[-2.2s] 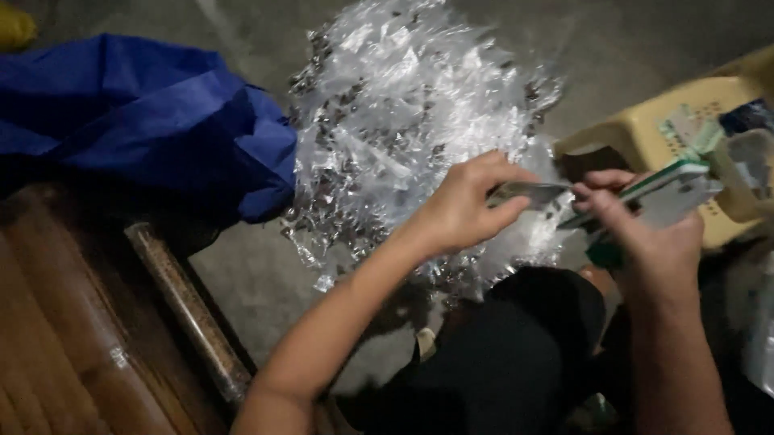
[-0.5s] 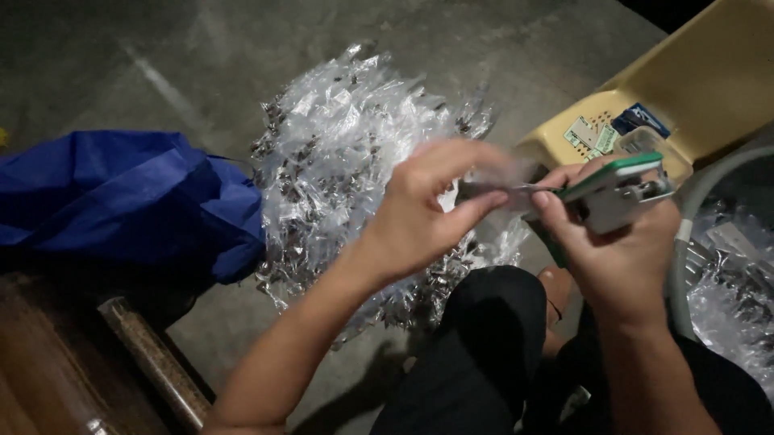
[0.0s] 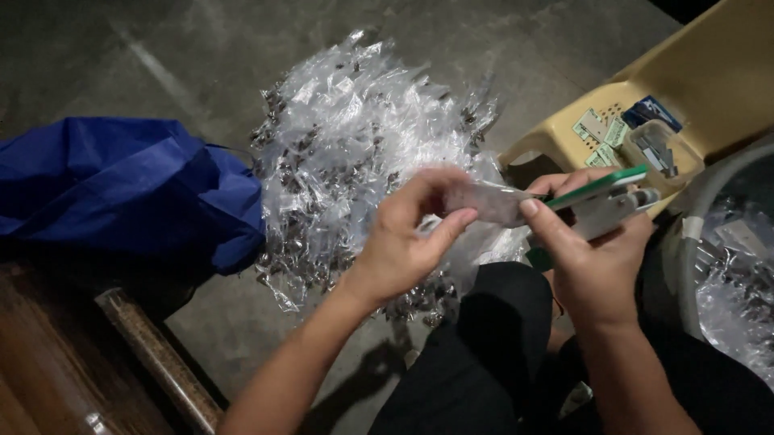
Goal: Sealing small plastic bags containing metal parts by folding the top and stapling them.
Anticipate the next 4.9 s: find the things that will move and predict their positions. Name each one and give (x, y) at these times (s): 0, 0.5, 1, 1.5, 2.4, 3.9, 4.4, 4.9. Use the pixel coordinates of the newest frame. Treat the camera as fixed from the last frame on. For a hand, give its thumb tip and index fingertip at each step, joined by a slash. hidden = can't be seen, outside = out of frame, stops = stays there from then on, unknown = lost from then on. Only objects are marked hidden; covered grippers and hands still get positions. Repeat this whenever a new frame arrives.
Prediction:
green and white stapler: (595, 205) (588, 171) (574, 173) (591, 203) (573, 235) (610, 216) (584, 160) (576, 176)
label card with small plastic bags: (490, 205) (481, 212) (470, 208) (524, 186) (497, 223) (518, 217) (499, 235) (502, 233)
left hand: (472, 217)/(471, 184) (470, 215)/(460, 209) (451, 214)/(453, 195) (355, 177)/(364, 171) (440, 154)/(416, 143) (494, 221)/(507, 203) (524, 234)/(519, 208) (505, 229)/(498, 214)
right hand: (529, 202)/(562, 197) (548, 147)/(551, 164) (542, 151)/(538, 159) (561, 196)/(585, 177) (534, 234)/(551, 221) (544, 216)/(569, 206) (566, 121)/(560, 156) (565, 143)/(554, 172)

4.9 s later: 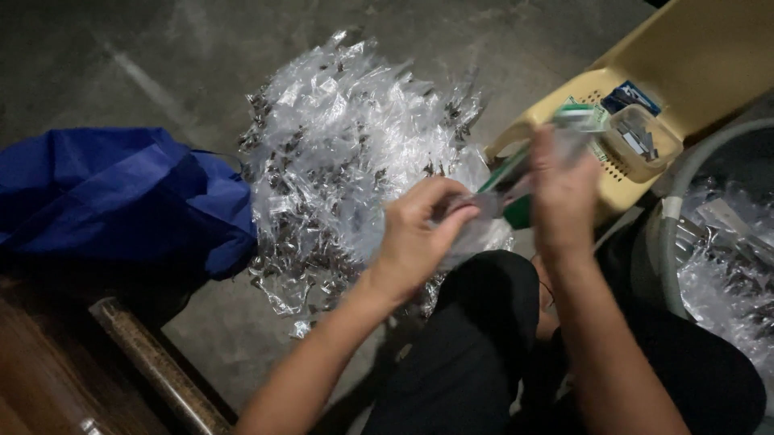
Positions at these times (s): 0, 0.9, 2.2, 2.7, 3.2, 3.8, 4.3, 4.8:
green and white stapler: (544, 157) (547, 199) (524, 214) (688, 195) (736, 312) (767, 388) (719, 376) outside
label card with small plastic bags: (478, 217) (479, 207) (474, 236) (569, 242) outside hidden hidden hidden
label card with small plastic bags: hidden hidden hidden hidden hidden hidden (553, 139) (551, 122)
left hand: (480, 214)/(472, 199) (466, 205)/(438, 186) (471, 244)/(482, 168) (504, 300)/(498, 286) (467, 264)/(470, 255) (544, 207)/(547, 195) (571, 163)/(552, 143) (561, 140)/(551, 138)
right hand: (531, 125)/(525, 155) (491, 213)/(515, 197) (495, 236)/(515, 205) (637, 226)/(665, 174) outside (736, 395)/(748, 389) (706, 386)/(725, 379) outside

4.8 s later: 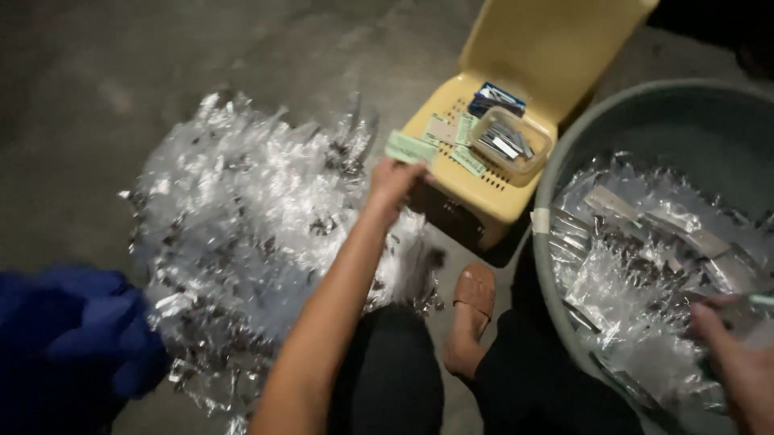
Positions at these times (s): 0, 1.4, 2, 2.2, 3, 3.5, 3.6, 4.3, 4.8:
green and white stapler: (744, 308) (515, 320) (414, 360) (434, 432) (415, 376) (380, 272) (363, 282) (489, 265) (386, 297)
label card with small plastic bags: (411, 149) (486, 283) (330, 347) (304, 411) (294, 395) (288, 328) (293, 312) (420, 273) (312, 313)
left hand: (427, 164)/(417, 165) (287, 316)/(295, 322) (326, 361)/(308, 367) outside/(252, 369) (302, 395)/(279, 388) (283, 330)/(267, 325) (288, 322)/(270, 313) (294, 288)/(308, 303) (270, 350)/(281, 344)
right hand: (691, 306)/(696, 326) (508, 293)/(518, 283) (370, 351)/(382, 351) (358, 404)/(387, 411) (388, 342)/(402, 336) (346, 250)/(354, 255) (323, 296)/(341, 273) (447, 262)/(473, 262) (349, 300)/(352, 292)

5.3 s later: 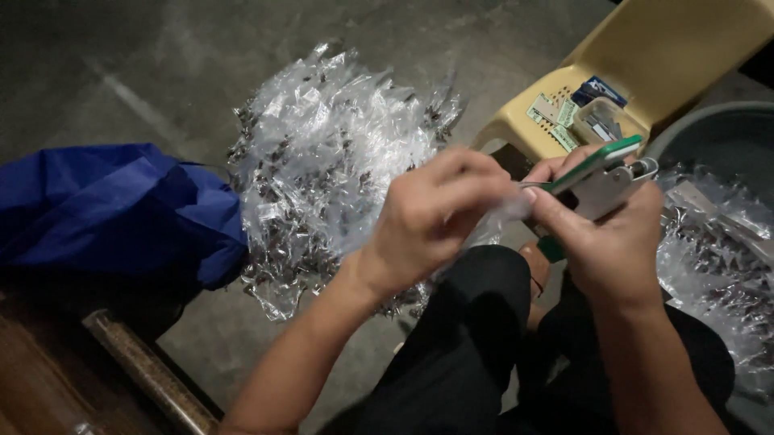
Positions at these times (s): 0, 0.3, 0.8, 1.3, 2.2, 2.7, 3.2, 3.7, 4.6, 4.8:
green and white stapler: (599, 179) (577, 189) (566, 162) (508, 169) (517, 184) (583, 211) (550, 219) (563, 180) (548, 186) (547, 167)
label card with small plastic bags: (508, 199) (478, 199) (470, 200) (456, 218) (464, 180) (516, 209) (482, 219) (475, 182) (452, 199) (461, 210)
left hand: (504, 202)/(519, 191) (445, 216)/(476, 180) (461, 205)/(453, 201) (469, 211)/(459, 199) (444, 183)/(446, 167) (361, 231)/(360, 230) (390, 174)/(387, 173) (491, 217)/(457, 188) (462, 201)/(450, 184) (467, 207)/(464, 198)
right hand: (521, 189)/(549, 188) (509, 192)/(541, 181) (556, 133)/(556, 140) (510, 132)/(485, 161) (481, 193)/(505, 174) (542, 223)/(565, 209) (506, 226)/(522, 213) (502, 184)/(521, 176) (496, 185)/(515, 177) (542, 134)/(518, 154)

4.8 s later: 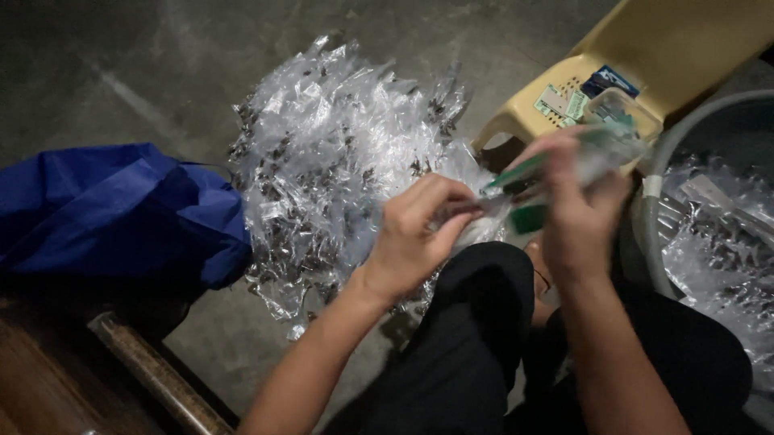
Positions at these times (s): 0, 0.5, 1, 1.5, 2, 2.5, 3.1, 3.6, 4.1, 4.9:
green and white stapler: (562, 172) (534, 170) (586, 174) (526, 220) (538, 202) (542, 202) (534, 221) (535, 229) (529, 222) hidden
label card with small plastic bags: (469, 215) (473, 230) (470, 220) (485, 198) (484, 186) (479, 199) (483, 218) (484, 219) (487, 233) hidden
left hand: (476, 211)/(472, 203) (473, 221)/(468, 213) (456, 211)/(441, 197) (475, 225)/(470, 192) (464, 210)/(456, 191) (461, 225)/(452, 214) (475, 235)/(467, 182) (488, 221)/(448, 133) (498, 242)/(503, 225) (490, 236)/(492, 232)
right hand: (557, 137)/(531, 158) (517, 142)/(510, 177) (525, 152)/(531, 179) (497, 216)/(518, 210) (488, 215)/(514, 205) (509, 205)/(521, 195) (491, 222)/(514, 216) (491, 231)/(508, 222) (506, 236)/(528, 212) unknown

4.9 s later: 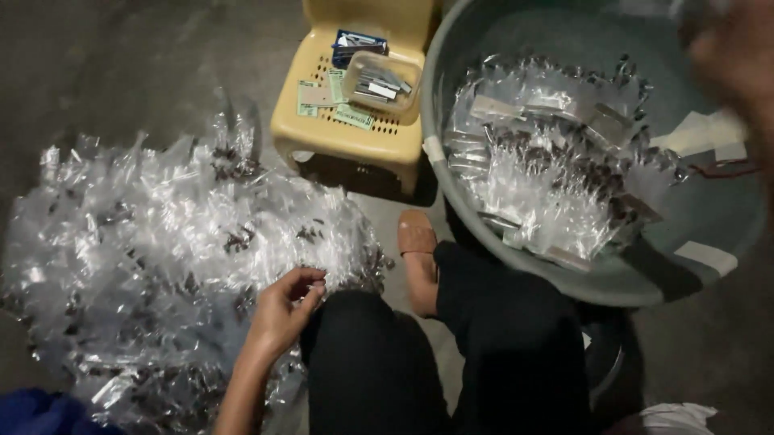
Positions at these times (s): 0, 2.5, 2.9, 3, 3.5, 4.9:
green and white stapler: hidden hidden (401, 286) (408, 278) (272, 320) (277, 290)
green label card: hidden hidden (365, 256) (364, 262) (189, 348) (192, 388)
small clear plastic bag: hidden (274, 374) (268, 357) (263, 353) (223, 400) (212, 417)
left hand: (321, 288)/(325, 279) (295, 376)/(294, 374) (273, 368)/(268, 365) (265, 361)/(262, 358) outside/(191, 411) (203, 391)/(184, 394)

